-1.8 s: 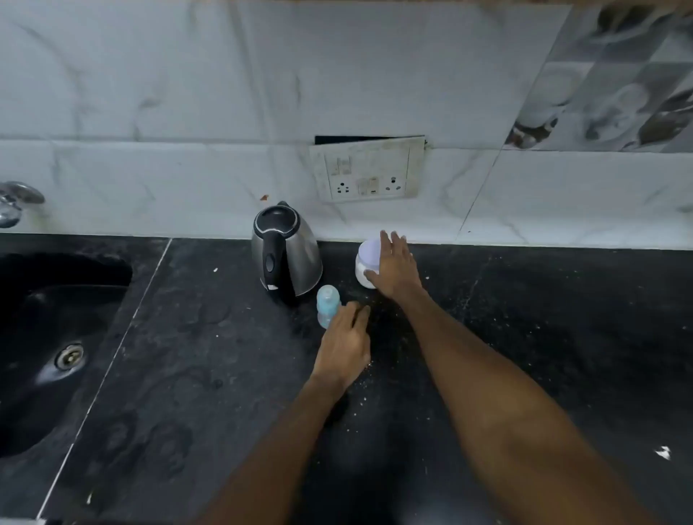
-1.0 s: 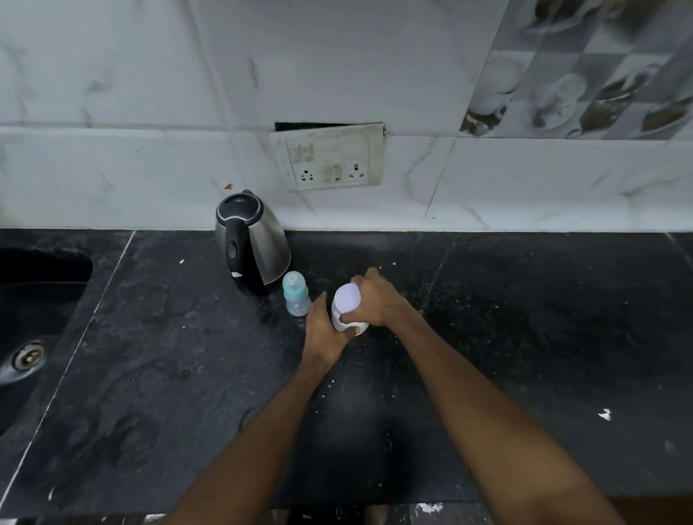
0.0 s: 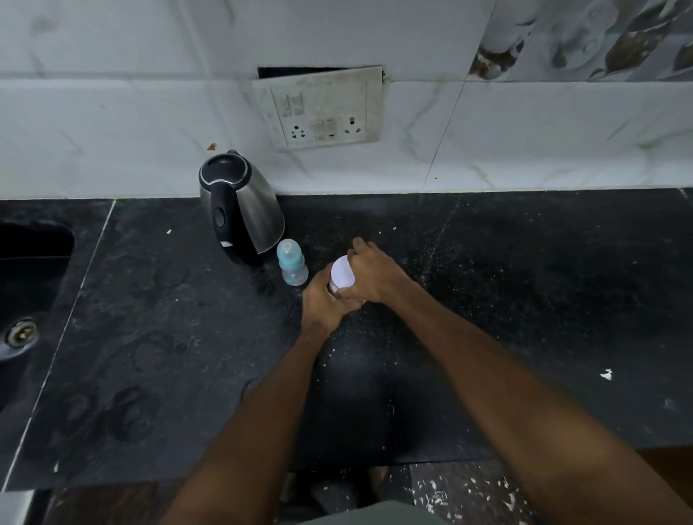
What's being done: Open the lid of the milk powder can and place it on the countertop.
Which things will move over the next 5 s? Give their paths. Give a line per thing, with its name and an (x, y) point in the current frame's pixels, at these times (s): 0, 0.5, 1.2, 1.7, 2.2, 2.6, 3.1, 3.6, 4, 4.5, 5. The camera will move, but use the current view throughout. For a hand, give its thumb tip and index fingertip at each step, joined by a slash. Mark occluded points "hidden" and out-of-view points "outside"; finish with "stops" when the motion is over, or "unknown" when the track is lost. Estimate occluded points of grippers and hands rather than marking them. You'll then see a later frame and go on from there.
white milk powder jar: (337, 289) (349, 296) stops
left hand: (364, 305)/(342, 273) (370, 307)/(337, 265) (371, 300)/(339, 267) (367, 287)/(336, 267) (371, 296)/(342, 273) (379, 303)/(337, 271) (368, 307)/(334, 277) (366, 309)/(330, 279) stops
right hand: (337, 291)/(354, 258) (338, 293)/(353, 261) (338, 293)/(355, 267) (328, 286)/(349, 254) (335, 292)/(333, 266) (345, 295)/(342, 258) (348, 296)/(328, 260) (333, 292)/(328, 257) (334, 297)/(327, 250) (325, 290)/(334, 244) (346, 294)/(327, 263)

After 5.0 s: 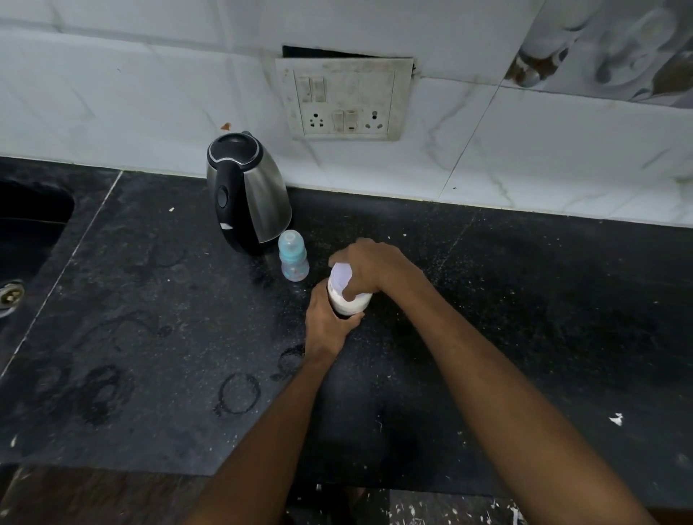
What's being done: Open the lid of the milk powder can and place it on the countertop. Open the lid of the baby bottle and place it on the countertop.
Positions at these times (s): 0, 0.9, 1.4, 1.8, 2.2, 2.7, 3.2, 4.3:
round lavender lid: (343, 277) (399, 308) stops
clear baby bottle: (295, 268) (295, 268) (295, 268) (294, 268) (286, 281) (276, 315) (272, 321) (246, 318)
clear dome bottle cap: (290, 240) (290, 240) (290, 240) (291, 241) (284, 255) (273, 288) (266, 302) (290, 261)
blue bottle ring with nipple: (292, 252) (292, 252) (292, 252) (292, 253) (286, 265) (274, 295) hidden (240, 299)
left hand: (363, 318)/(334, 283) (355, 330)/(322, 303) (320, 311)/(297, 290) (312, 270)/(275, 246) (297, 281)/(287, 264) (294, 315)/(281, 295) (292, 327)/(281, 317) (262, 319)/(240, 297)
right hand: (345, 295)/(329, 259) (387, 329)/(420, 288) (411, 293)/(400, 247) (320, 251)/(302, 223) (281, 276)/(282, 248) (265, 306)/(282, 281) (265, 316)/(274, 296) (295, 272)/(299, 243)

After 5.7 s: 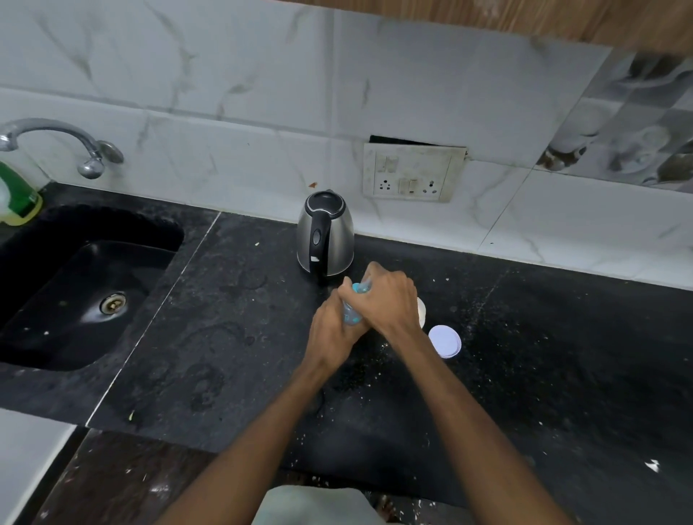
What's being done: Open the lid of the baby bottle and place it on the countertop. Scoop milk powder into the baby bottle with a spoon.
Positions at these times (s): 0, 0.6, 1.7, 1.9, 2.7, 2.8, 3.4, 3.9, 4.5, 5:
clear baby bottle: (351, 314) (348, 313) (350, 301) (346, 300) (346, 303) (346, 303) (328, 314) (301, 336) (308, 331) (344, 325)
blue bottle ring with nipple: (358, 289) (354, 284) (355, 284) (351, 280) (348, 282) (350, 281) (348, 267) (330, 296) (332, 300) (335, 302)
left hand: (376, 316)/(357, 285) (369, 317)/(362, 306) (370, 304)/(359, 284) (364, 305)/(357, 284) (360, 306)/(349, 286) (363, 305)/(351, 284) (352, 323)/(331, 310) (319, 344)/(307, 333) (325, 343)/(313, 329) (363, 338)/(352, 318)
right hand: (343, 279)/(367, 288) (337, 291)/(354, 285) (338, 280)/(363, 272) (357, 297)/(340, 282) (329, 283)/(350, 273) (333, 281)/(352, 278) (343, 280)/(342, 256) (326, 305)/(328, 279) (327, 311)/(334, 269) (404, 270)/(405, 273)

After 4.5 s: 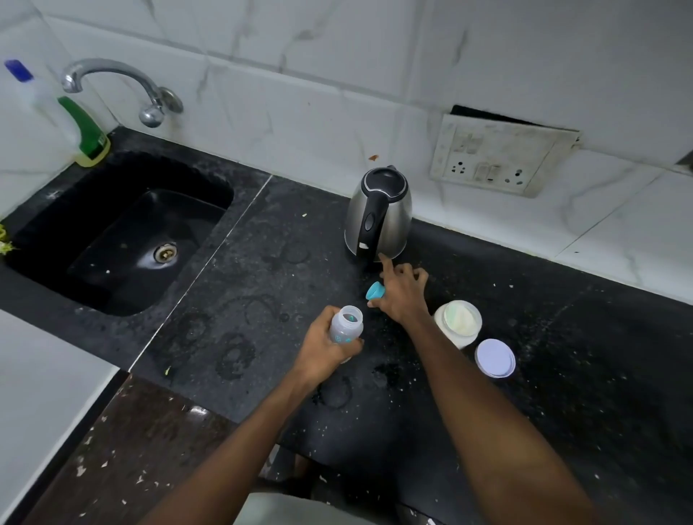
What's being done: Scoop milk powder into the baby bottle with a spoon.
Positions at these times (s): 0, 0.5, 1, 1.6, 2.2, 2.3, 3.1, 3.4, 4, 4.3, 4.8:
clear baby bottle: (345, 327) (385, 327) (407, 331) (395, 328) (401, 329) (401, 329) (400, 329) (403, 329) (412, 321) (407, 332) (404, 331)
small pale measuring scoop: (456, 317) (456, 317) (456, 317) (456, 317) (457, 322) (457, 321) (468, 318) (469, 310) (480, 303) (461, 319) (456, 323)
left hand: (362, 344)/(351, 325) (405, 347)/(395, 321) (428, 351)/(412, 321) (416, 345)/(399, 319) (420, 347)/(403, 320) (421, 346)/(406, 321) (420, 347)/(402, 321) (422, 348)/(405, 324) (434, 342)/(413, 310) (424, 353)/(407, 322) (421, 351)/(404, 321)
right hand: (368, 302)/(382, 257) (465, 276)/(466, 279) (468, 311)/(467, 310) (468, 316)/(472, 317) (457, 323)/(457, 327) (455, 322)/(455, 327) (480, 311)/(482, 316) (495, 319)/(493, 325) (508, 315)/(506, 317) (469, 326)/(473, 327) (459, 320)/(461, 325)

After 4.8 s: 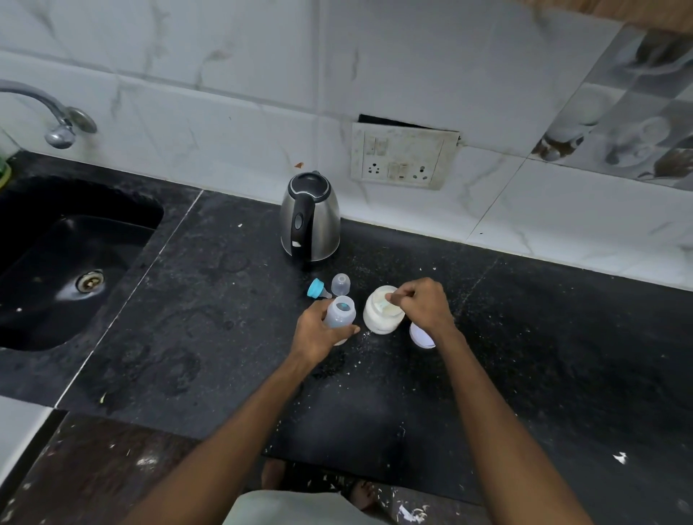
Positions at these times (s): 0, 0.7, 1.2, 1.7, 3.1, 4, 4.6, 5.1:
clear baby bottle: (340, 315) (340, 314) (347, 310) (350, 297) stops
small pale measuring scoop: (386, 302) (391, 298) (402, 287) (386, 265) (355, 291) (357, 291) (359, 292) (371, 281)
left hand: (357, 330)/(340, 307) (358, 328)/(341, 305) (364, 326)/(347, 301) (368, 316)/(349, 291) (365, 310)/(353, 285) (368, 312)/(358, 287) (367, 314)/(357, 291) (367, 320)/(352, 295)
right hand: (387, 299)/(390, 303) (398, 292)/(399, 298) (425, 290)/(424, 297) (417, 267)/(414, 271) (373, 305)/(368, 292) (378, 311)/(375, 298) (380, 310)/(377, 300) (401, 300)/(397, 293)

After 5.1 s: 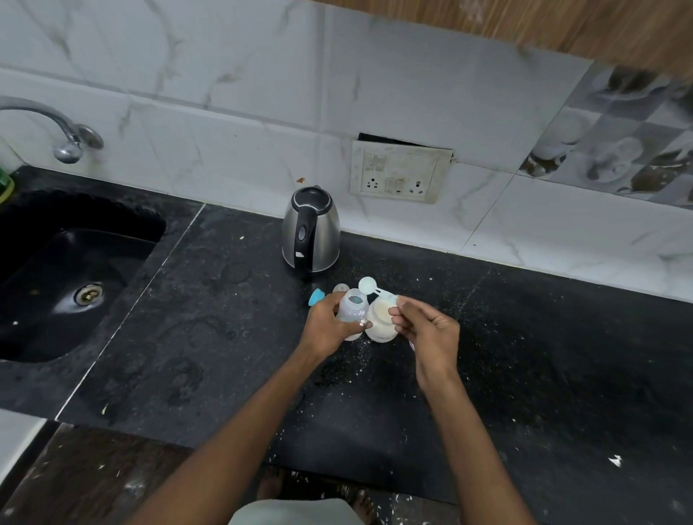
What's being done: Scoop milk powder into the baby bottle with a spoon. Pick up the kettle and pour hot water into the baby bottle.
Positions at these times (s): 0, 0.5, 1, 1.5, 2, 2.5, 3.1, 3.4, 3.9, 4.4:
clear baby bottle: (352, 308) (341, 317) (339, 317) (332, 317) (327, 324) (326, 328) stops
small pale measuring scoop: (374, 288) (397, 303) (385, 311) stops
steel kettle with black handle: (311, 229) (311, 229) (311, 229) (311, 229) (311, 229) (311, 229) (311, 229) (310, 228) (310, 226) (309, 213)
left hand: (369, 326)/(354, 303) (359, 332)/(344, 309) (356, 332)/(344, 310) (354, 329)/(337, 308) (343, 336)/(333, 315) (317, 348)/(296, 315) (255, 311)/(251, 306) (254, 303)/(250, 293) (244, 291)/(247, 280) (249, 287)/(252, 274)
right hand: (403, 306)/(399, 299) (414, 303)/(412, 303) (399, 305)/(401, 301) (372, 296)/(372, 283) (325, 327)/(324, 299) (326, 321)/(327, 291) (296, 261)/(301, 251) (292, 234)/(301, 244) (291, 234)/(294, 246) (300, 219)/(311, 237)

